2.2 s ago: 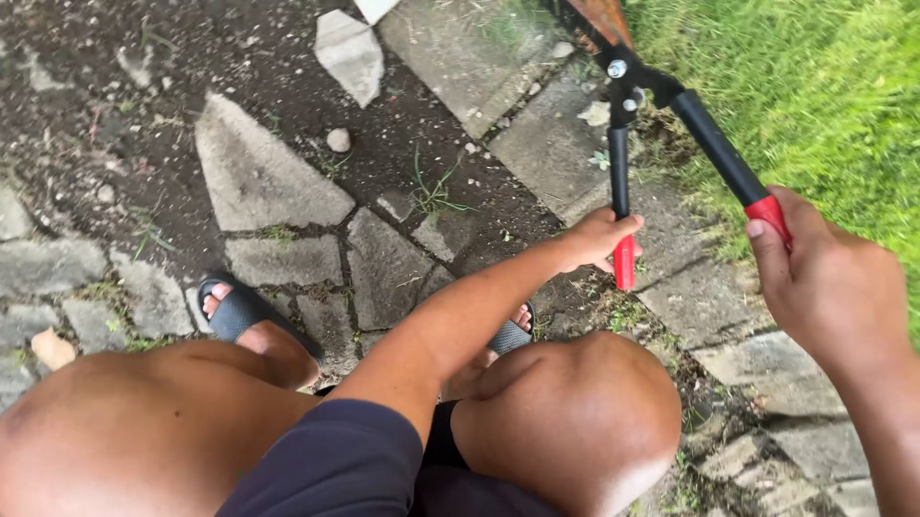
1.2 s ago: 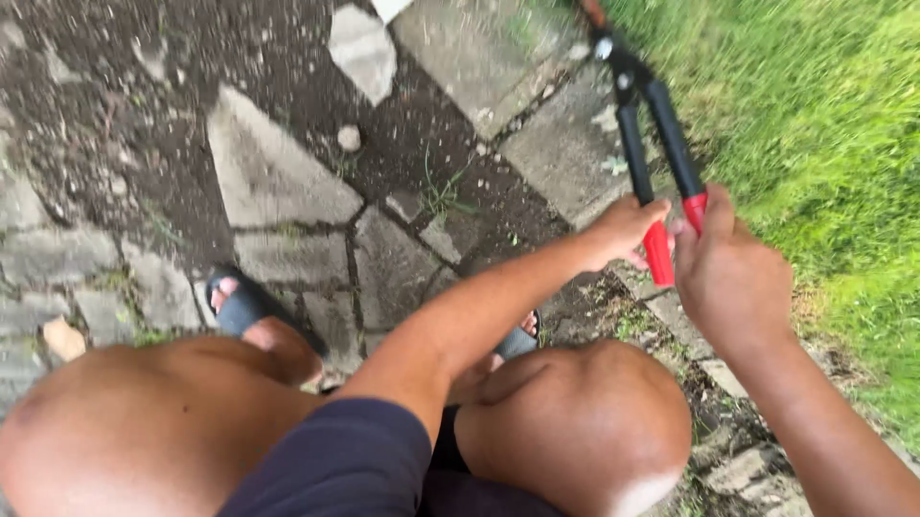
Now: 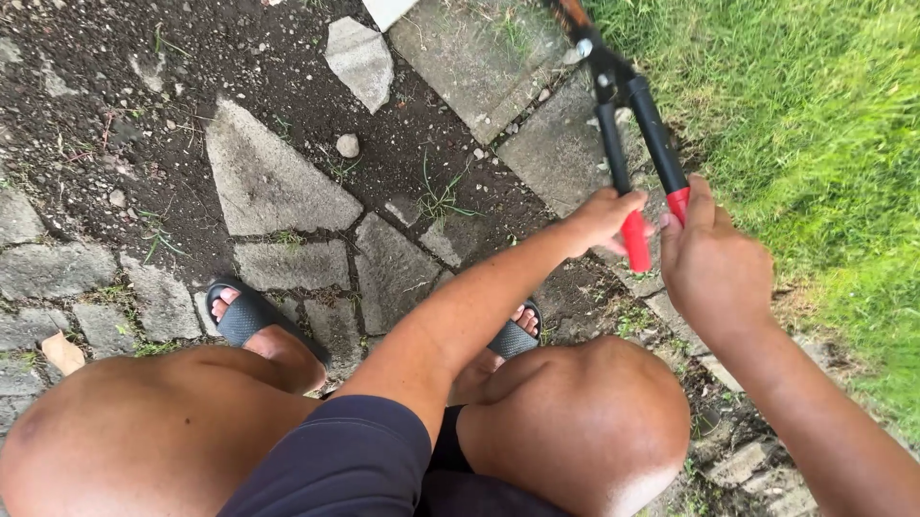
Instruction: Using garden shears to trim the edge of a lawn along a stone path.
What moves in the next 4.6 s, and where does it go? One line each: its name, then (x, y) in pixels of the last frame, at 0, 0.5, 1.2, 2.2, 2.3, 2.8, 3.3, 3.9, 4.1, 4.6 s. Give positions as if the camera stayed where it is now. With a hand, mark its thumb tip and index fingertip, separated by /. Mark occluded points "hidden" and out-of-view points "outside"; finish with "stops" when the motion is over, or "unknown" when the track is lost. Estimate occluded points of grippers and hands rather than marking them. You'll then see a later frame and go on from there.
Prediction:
garden shears with black and red handles: (602, 68) (604, 90) (585, 150) (745, 74) (745, 73) (818, 36) (848, 4) outside outside outside
left hand: (641, 193)/(641, 211) (619, 220)/(609, 247) (521, 252)/(514, 250) (612, 163)/(591, 169) (616, 168)/(594, 174) (646, 128)/(620, 135) (697, 112)/(667, 126) (731, 24)/(693, 45) (752, 40)/(713, 62) outside/(702, 17)
right hand: (667, 218)/(703, 177) (660, 261)/(689, 223) (630, 312)/(650, 290) (677, 240)/(654, 228) (679, 238)/(655, 226) (743, 224)/(708, 214) (754, 188)/(724, 176) (806, 101)/(769, 103) (818, 113)/(779, 124) (838, 94)/(795, 90)

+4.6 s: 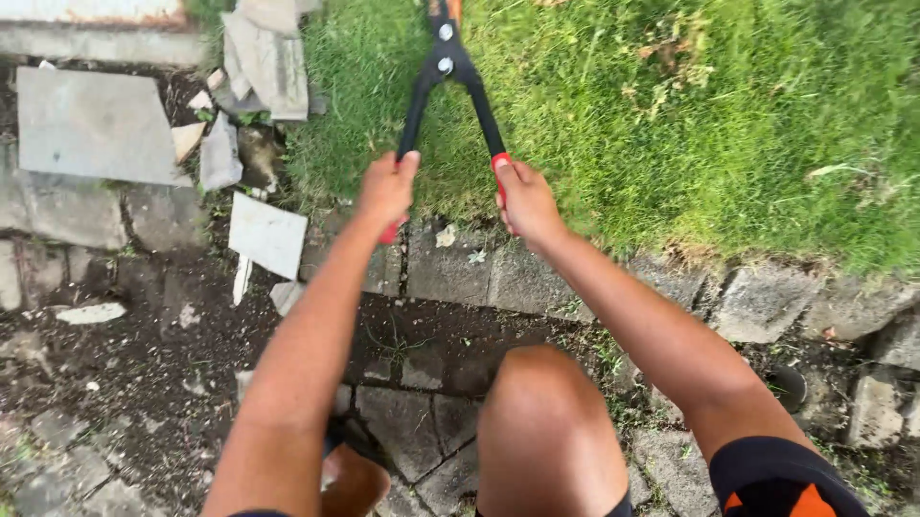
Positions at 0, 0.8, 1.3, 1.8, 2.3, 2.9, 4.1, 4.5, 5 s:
garden shears with black and red handles: (446, 57) (505, 74) (517, 79) (516, 116) (526, 67) (523, 81) (562, 111) (621, 155) (532, 125)
left hand: (410, 161)/(406, 182) (445, 156)/(436, 174) (483, 168)/(476, 186) (486, 208)/(480, 219) (466, 147)/(457, 163) (487, 169)/(482, 185) (520, 203)/(515, 220) (552, 238)/(542, 248) (483, 231)/(477, 243)
right hand: (490, 170)/(480, 177) (570, 187)/(556, 195) (542, 187)/(527, 196) (548, 224)/(535, 228) (586, 178)/(575, 175) (545, 186)/(535, 195) (589, 228)/(576, 237) (660, 276)/(645, 274) (594, 243)/(579, 242)

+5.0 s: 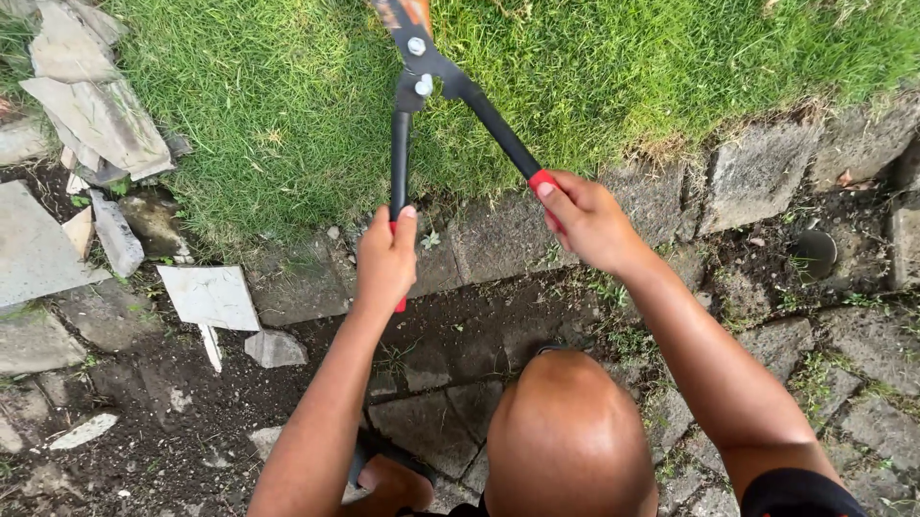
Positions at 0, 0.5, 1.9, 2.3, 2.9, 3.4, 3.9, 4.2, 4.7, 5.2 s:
garden shears with black and red handles: (424, 69) (553, 24) (580, 75) (604, 101) (615, 48) (636, 33) (638, 17) (608, 8) (532, 82) (438, 174)
left hand: (417, 213)/(417, 227) (495, 152)/(487, 169) (531, 204)/(527, 212) (559, 213)/(551, 224) (547, 158)/(532, 170) (563, 150)/(553, 163) (593, 143)/(581, 159) (536, 120)/(522, 141) (503, 221)/(498, 230) (439, 288)/(438, 295)
right hand: (543, 187)/(529, 190) (634, 162)/(617, 166) (657, 215)/(638, 215) (644, 234)/(626, 232) (689, 179)/(666, 186) (708, 167)/(683, 168) (671, 158)/(644, 164) (685, 140)/(659, 149) (611, 221)/(592, 220) (524, 281)/(515, 281)

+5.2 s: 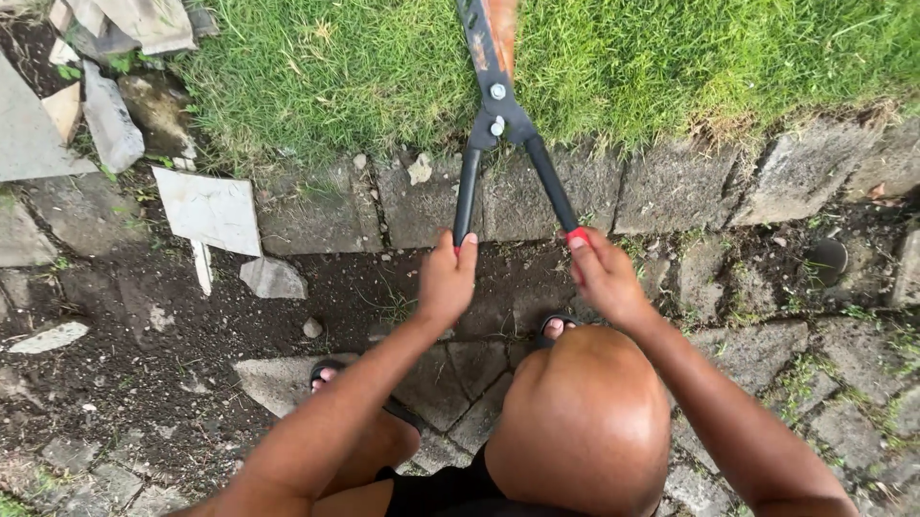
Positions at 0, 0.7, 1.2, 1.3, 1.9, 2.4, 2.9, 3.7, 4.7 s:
garden shears with black and red handles: (499, 115) (530, 154) (537, 129) (525, 107) (293, 390) outside outside (685, 172) (663, 161)
left hand: (477, 239)/(472, 246) (491, 261)/(481, 273) (512, 255)/(501, 260) (499, 220)/(492, 229) outside outside outside (715, 223)/(737, 233) (723, 198)/(755, 206)
right hand: (572, 244)/(558, 244) (587, 275)/(576, 280) (581, 263)/(575, 261) (568, 230)/(560, 236) outside outside outside (864, 206)/(877, 215) (824, 199)/(826, 199)

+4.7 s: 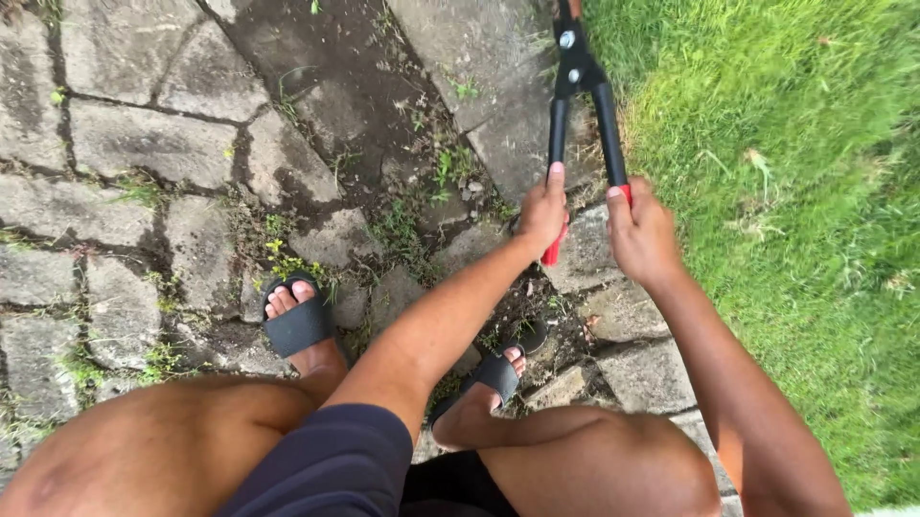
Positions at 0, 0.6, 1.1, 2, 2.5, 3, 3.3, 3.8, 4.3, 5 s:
garden shears with black and red handles: (574, 69) (583, 130) (586, 105) (564, 67) outside outside outside outside outside outside
left hand: (558, 172)/(563, 205) (552, 225)/(550, 257) (561, 196)/(563, 229) (547, 167)/(554, 206) (538, 115)/(541, 155) (540, 103)/(550, 149) (526, 90)/(535, 138) (533, 63)/(540, 114) (528, 33)/(546, 83) (492, 5)/(505, 74)
right hand: (619, 197)/(614, 210) (647, 252)/(645, 271) (644, 219)/(646, 233) (618, 190)/(624, 203) (603, 121)/(611, 136) (573, 119)/(587, 129) (596, 89)/(612, 105) (587, 44)/(603, 67) (549, 42)/(572, 51) outside

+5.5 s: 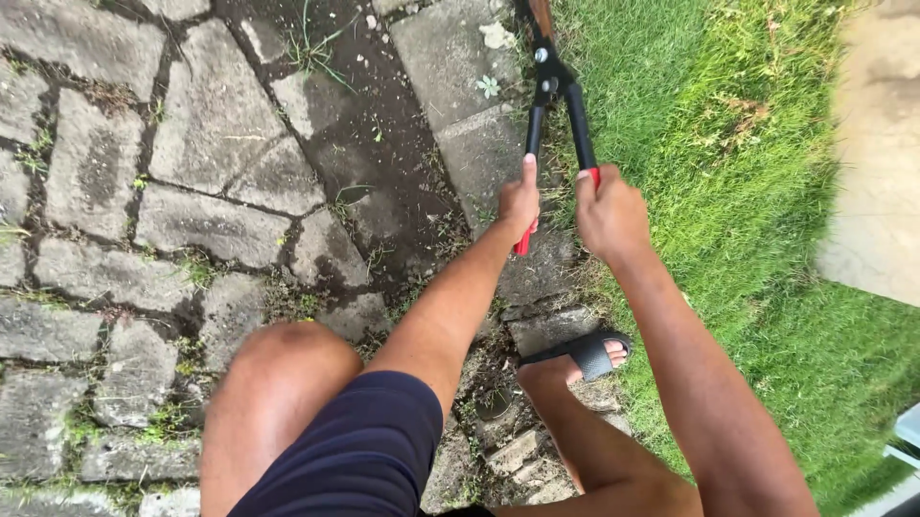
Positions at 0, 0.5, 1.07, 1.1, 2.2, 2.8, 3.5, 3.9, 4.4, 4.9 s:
garden shears with black and red handles: (551, 75) (561, 48) (555, 47) (558, 47) (558, 9) (549, 10) (570, 17) (566, 19) (681, 133) (617, 268)
left hand: (529, 155)/(534, 196) (539, 138)/(543, 179) (548, 133)/(557, 177) (546, 133)/(554, 177) (534, 96)/(543, 143) (530, 105)/(536, 147) (527, 72)/(534, 117) (536, 83)/(542, 131) (639, 221)/(629, 258) (599, 330)/(594, 367)
right hand: (587, 171)/(593, 182) (599, 150)/(604, 161) (585, 154)/(596, 156) (590, 153)/(600, 155) (582, 106)/(593, 114) (583, 108)/(596, 113) (575, 71)/(585, 83) (569, 98)/(580, 108) (691, 251)/(675, 252) (631, 379)/(630, 383)

